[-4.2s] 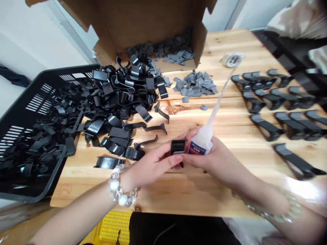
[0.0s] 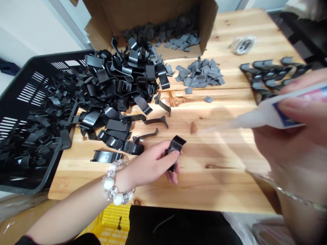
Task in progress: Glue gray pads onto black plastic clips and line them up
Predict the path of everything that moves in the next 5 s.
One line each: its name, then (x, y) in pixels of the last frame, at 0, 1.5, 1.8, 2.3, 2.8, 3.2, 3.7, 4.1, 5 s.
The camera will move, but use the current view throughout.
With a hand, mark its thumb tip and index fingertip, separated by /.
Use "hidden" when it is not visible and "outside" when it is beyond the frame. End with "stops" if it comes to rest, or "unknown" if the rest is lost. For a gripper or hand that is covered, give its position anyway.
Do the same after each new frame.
white glue bottle with long nozzle: (286, 110) (205, 132) (204, 135) (207, 129) (208, 130) (210, 123) (220, 121) hidden outside
black plastic clip: (175, 151) (178, 147) (178, 147) (181, 148) (181, 150) (176, 143) (188, 126) outside outside
small gray pad: (174, 150) (180, 139) (180, 139) (183, 139) (184, 141) (177, 134) (187, 117) outside outside
left hand: (182, 152)/(180, 159) (179, 152)/(188, 152) (181, 153)/(189, 151) (182, 152)/(192, 148) (181, 156)/(191, 149) (178, 147)/(187, 145) (175, 142)/(182, 128) (168, 143)/(172, 132) (153, 133)/(157, 127)
right hand: (267, 100)/(286, 103) (185, 139)/(190, 140) (185, 139)/(190, 140) (185, 139)/(191, 134) (185, 142)/(194, 137) (187, 138)/(194, 131) (191, 136)/(201, 130) outside (277, 118)/(279, 113)

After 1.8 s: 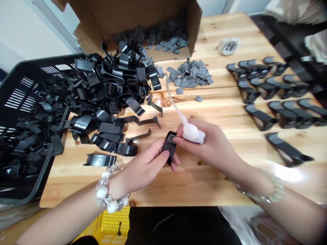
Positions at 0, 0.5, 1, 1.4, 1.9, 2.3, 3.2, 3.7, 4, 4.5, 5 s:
white glue bottle with long nozzle: (193, 133) (196, 127) (196, 128) (198, 122) (206, 119) outside (308, 98) (177, 90) (181, 80) (233, 94) (210, 111)
black plastic clip: (170, 146) (172, 147) (172, 148) (168, 142) (177, 125) outside (325, 137) (309, 148) stops
small gray pad: (172, 138) (174, 138) (175, 140) (169, 134) (176, 117) outside (317, 125) (297, 138) stops
black plastic clip: (149, 121) (149, 121) (149, 121) (149, 121) (149, 121) (149, 121) (150, 125) (153, 127) (154, 131) (161, 135) (164, 150)
small gray pad: hidden hidden hidden hidden hidden hidden hidden hidden hidden (193, 114) (182, 133)
left hand: (172, 151)/(180, 149) (173, 151)/(183, 147) (173, 154)/(182, 147) (170, 146)/(178, 144) (166, 142)/(173, 128) (160, 143)/(164, 132) (146, 133)/(150, 128) (151, 135)/(155, 123) (152, 136)/(157, 126) (158, 131)/(165, 128) (155, 145)/(165, 146)
right hand: (175, 138)/(180, 139) (175, 137)/(182, 133) (175, 141)/(183, 136) (177, 136)/(183, 129) (180, 135)/(189, 129) outside (255, 114)/(258, 109) (178, 95)/(178, 95) (182, 90)/(182, 86) (196, 112)/(206, 109) (186, 130)/(192, 125)

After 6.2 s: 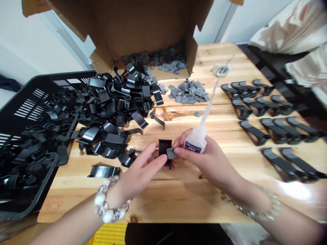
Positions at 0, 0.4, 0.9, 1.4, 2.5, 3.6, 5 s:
white glue bottle with long nozzle: (197, 139) (198, 143) (197, 140) (191, 144) (207, 127) (209, 115) (204, 116)
black plastic clip: (166, 152) (161, 146) (166, 154) (165, 156) (163, 154) (164, 157) (172, 160)
small gray pad: (172, 153) (169, 153) (169, 149) (166, 157) (163, 155) (163, 154) (170, 158)
left hand: (166, 155)/(174, 148) (164, 153)/(170, 141) (168, 156)/(173, 144) (162, 154)/(170, 144) (166, 150)/(172, 149) (170, 153)/(170, 148) (177, 158)/(175, 152)
right hand: (176, 150)/(184, 146) (176, 153)/(180, 147) (175, 148)/(182, 144) (170, 158)/(178, 151) (183, 139)/(191, 119) (194, 115)/(205, 116) (191, 122)/(199, 122)

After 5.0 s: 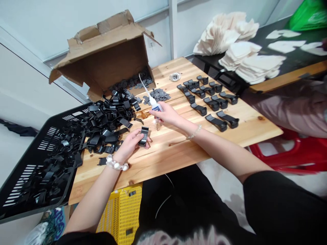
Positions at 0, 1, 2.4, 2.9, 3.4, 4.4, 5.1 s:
white glue bottle with long nozzle: (155, 107) (162, 95) hidden (163, 104) (157, 112) (145, 128) (149, 122)
right hand: (148, 111)/(155, 111) (161, 98)/(167, 98) unknown

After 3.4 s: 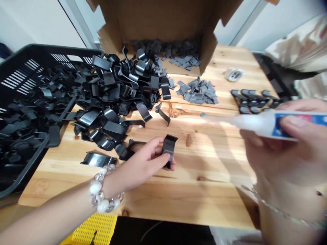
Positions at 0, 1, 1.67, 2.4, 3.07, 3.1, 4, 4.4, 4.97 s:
white glue bottle with long nozzle: (237, 143) (191, 152) (200, 144) (195, 149) (194, 149) (194, 149) (211, 135) (211, 128) (196, 128)
black plastic clip: (168, 150) (169, 154) (170, 157) (170, 157) (170, 157) (170, 157) (164, 166) (163, 169) (166, 169)
small gray pad: (168, 152) (170, 149) (174, 147) (173, 148) (172, 148) (172, 148) (170, 155) stops
left hand: (172, 154)/(174, 150) (175, 155)/(176, 151) (176, 158)/(179, 152) (175, 159)/(177, 150) (175, 159)/(176, 149) (175, 159)/(175, 149) (172, 152)/(174, 156) (172, 154)/(171, 160) (170, 148)/(168, 153)

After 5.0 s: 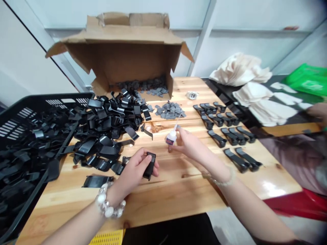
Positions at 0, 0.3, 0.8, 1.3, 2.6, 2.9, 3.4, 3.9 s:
black plastic clip: (149, 165) (152, 165) (180, 165) (268, 158) (273, 161) stops
small gray pad: (151, 158) (153, 157) (178, 158) (259, 150) (263, 152) stops
bunch of black clips with gray pads: (231, 136) (231, 136) (231, 136) (231, 136) (228, 135) (231, 135) (235, 137) (241, 131)
left hand: (154, 155)/(154, 159) (157, 155)/(155, 157) (158, 166)/(157, 160) (162, 162)/(163, 161) (227, 134)/(221, 131) (231, 140)/(227, 133) (241, 140)/(237, 133) (250, 129)/(245, 125)
right hand: (170, 145)/(173, 136) (159, 184)/(159, 180) (180, 171)/(176, 173) (269, 157)/(261, 160) (245, 125)/(242, 124) (236, 129)/(234, 130) (236, 127)/(232, 127) (240, 125)/(237, 125)

